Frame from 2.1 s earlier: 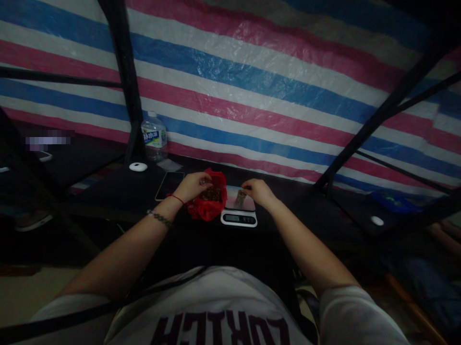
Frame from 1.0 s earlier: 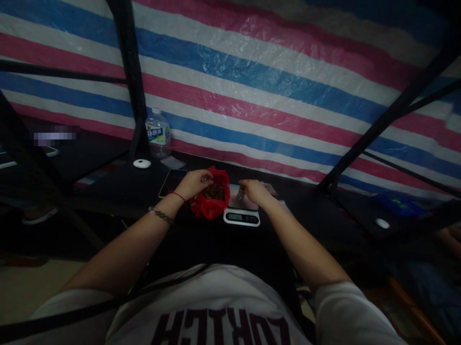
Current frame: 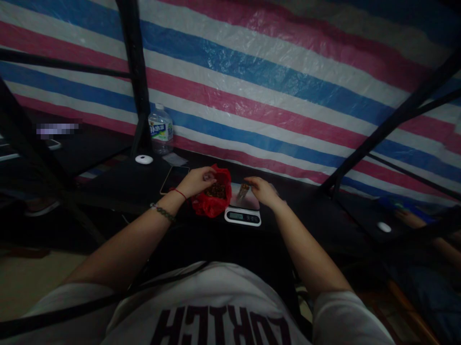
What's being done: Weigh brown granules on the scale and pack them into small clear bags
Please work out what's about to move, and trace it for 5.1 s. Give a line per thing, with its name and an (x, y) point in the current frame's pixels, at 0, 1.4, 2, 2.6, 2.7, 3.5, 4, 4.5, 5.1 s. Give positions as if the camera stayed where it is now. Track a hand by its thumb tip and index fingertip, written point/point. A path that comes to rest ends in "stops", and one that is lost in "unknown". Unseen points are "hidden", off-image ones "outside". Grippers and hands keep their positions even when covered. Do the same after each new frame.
small clear measuring cup: (244, 191) hidden (247, 191) (239, 185) (236, 184) (240, 184) (254, 192) stops
small clear zip bag: (209, 176) (238, 197) (220, 173) (206, 165) (205, 163) (206, 167) (219, 176) (225, 185) (241, 210)
left hand: (215, 181)/(216, 175) (234, 206)/(245, 178) (229, 181)/(225, 172) (213, 172)/(211, 165) (212, 170)/(209, 164) (214, 173)/(211, 165) (229, 185)/(224, 177) (237, 193)/(233, 186) (246, 221)/(253, 206)
right hand: (253, 187)/(244, 179) (243, 201)/(235, 201) (253, 173)/(255, 169) (234, 191)/(233, 181) (229, 192)/(228, 181) (235, 188)/(235, 179) (254, 191)/(255, 181) (262, 195)/(256, 191) (244, 213)/(239, 211)

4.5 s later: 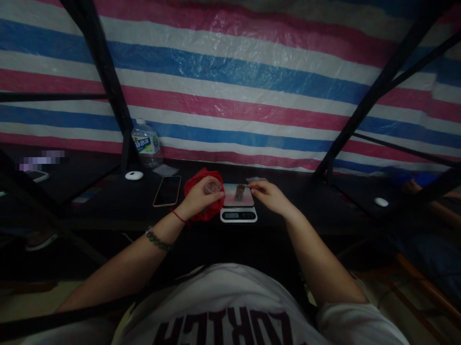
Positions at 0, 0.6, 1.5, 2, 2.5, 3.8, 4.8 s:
small clear zip bag: (212, 188) (231, 210) (219, 192) (227, 202) (230, 203) (233, 214) (237, 198)
left hand: (225, 194)/(221, 187) (237, 220)/(242, 204) (228, 197)/(225, 188) (238, 210)/(233, 198) (240, 212)/(236, 200) (224, 200)/(240, 203) (240, 209)/(239, 199)
right hand: (251, 191)/(245, 189) (234, 212)/(228, 211) (239, 192)/(239, 185) (238, 204)/(240, 188) (241, 202)/(235, 184) (242, 201)/(240, 202) (244, 190)/(243, 190)

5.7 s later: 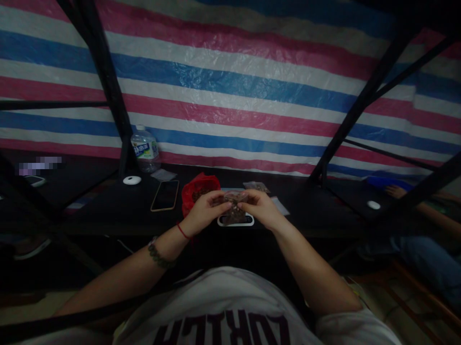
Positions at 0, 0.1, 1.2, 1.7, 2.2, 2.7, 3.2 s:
left hand: (234, 206)/(235, 198) (232, 203)/(234, 197) (228, 202)/(226, 205) (230, 205)/(229, 205) (229, 201)/(225, 201) (228, 199)/(224, 200) (230, 203)/(228, 204)
right hand: (236, 206)/(234, 200) (236, 204)/(234, 200) (244, 198)/(245, 203) (237, 202)/(238, 203) (241, 199)/(242, 200) (239, 200)/(240, 200) (235, 203)/(236, 204)

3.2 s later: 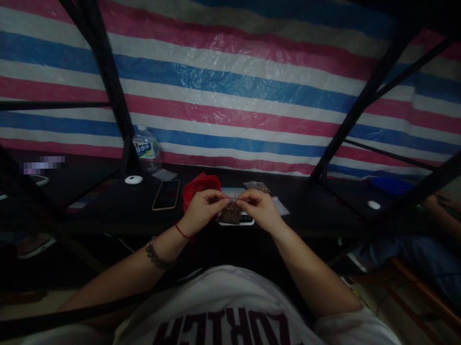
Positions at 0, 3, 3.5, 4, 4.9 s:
small clear measuring cup: hidden (224, 188) (213, 194) (211, 196) (207, 193)
small clear zip bag: (231, 211) (271, 188) stops
left hand: (231, 201)/(229, 203) (208, 199)/(212, 198) unknown
right hand: (236, 202)/(237, 203) (222, 194)/(220, 183) (216, 193)/(213, 193) (212, 199)/(209, 198) (205, 201)/(200, 194)

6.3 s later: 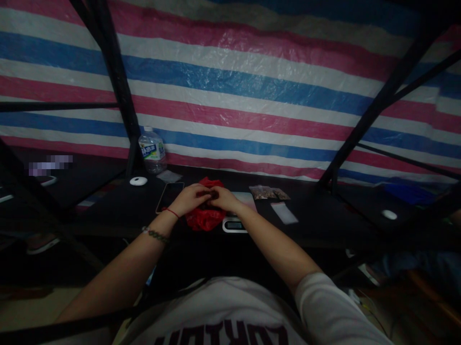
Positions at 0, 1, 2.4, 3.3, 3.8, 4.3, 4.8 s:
small clear measuring cup: (214, 196) (219, 194) (244, 202) stops
small clear zip bag: hidden hidden hidden (270, 181) (285, 189) (295, 187) (295, 188)
left hand: (211, 196)/(213, 194) (206, 191)/(210, 189) (207, 201)/(211, 201) (212, 209)/(213, 208) (212, 206)/(213, 207) (239, 193)/(242, 192) (246, 197)/(249, 197)
right hand: (209, 205)/(206, 195) (216, 203)/(216, 194) (274, 205)/(278, 205) (282, 182)/(273, 178) (295, 187)/(285, 183) (309, 187)/(297, 182) (307, 186)/(295, 182)

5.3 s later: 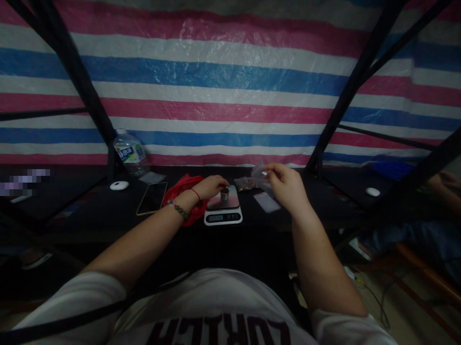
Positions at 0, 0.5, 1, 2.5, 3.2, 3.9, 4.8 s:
small clear zip bag: (261, 175) (244, 185) (222, 185) (214, 205) (213, 206) (211, 205) (215, 204)
left hand: (223, 187)/(230, 189) (230, 181)/(236, 177) (217, 191)/(217, 192) (213, 204)/(214, 211) (212, 204)/(212, 212) (211, 205)/(211, 213) (208, 207)/(206, 217)
right hand: (271, 173)/(261, 170) (252, 182)/(245, 180) (226, 191)/(223, 187) (215, 205)/(212, 206) (212, 207)/(211, 210) (209, 211)/(217, 214) (222, 200)/(222, 207)

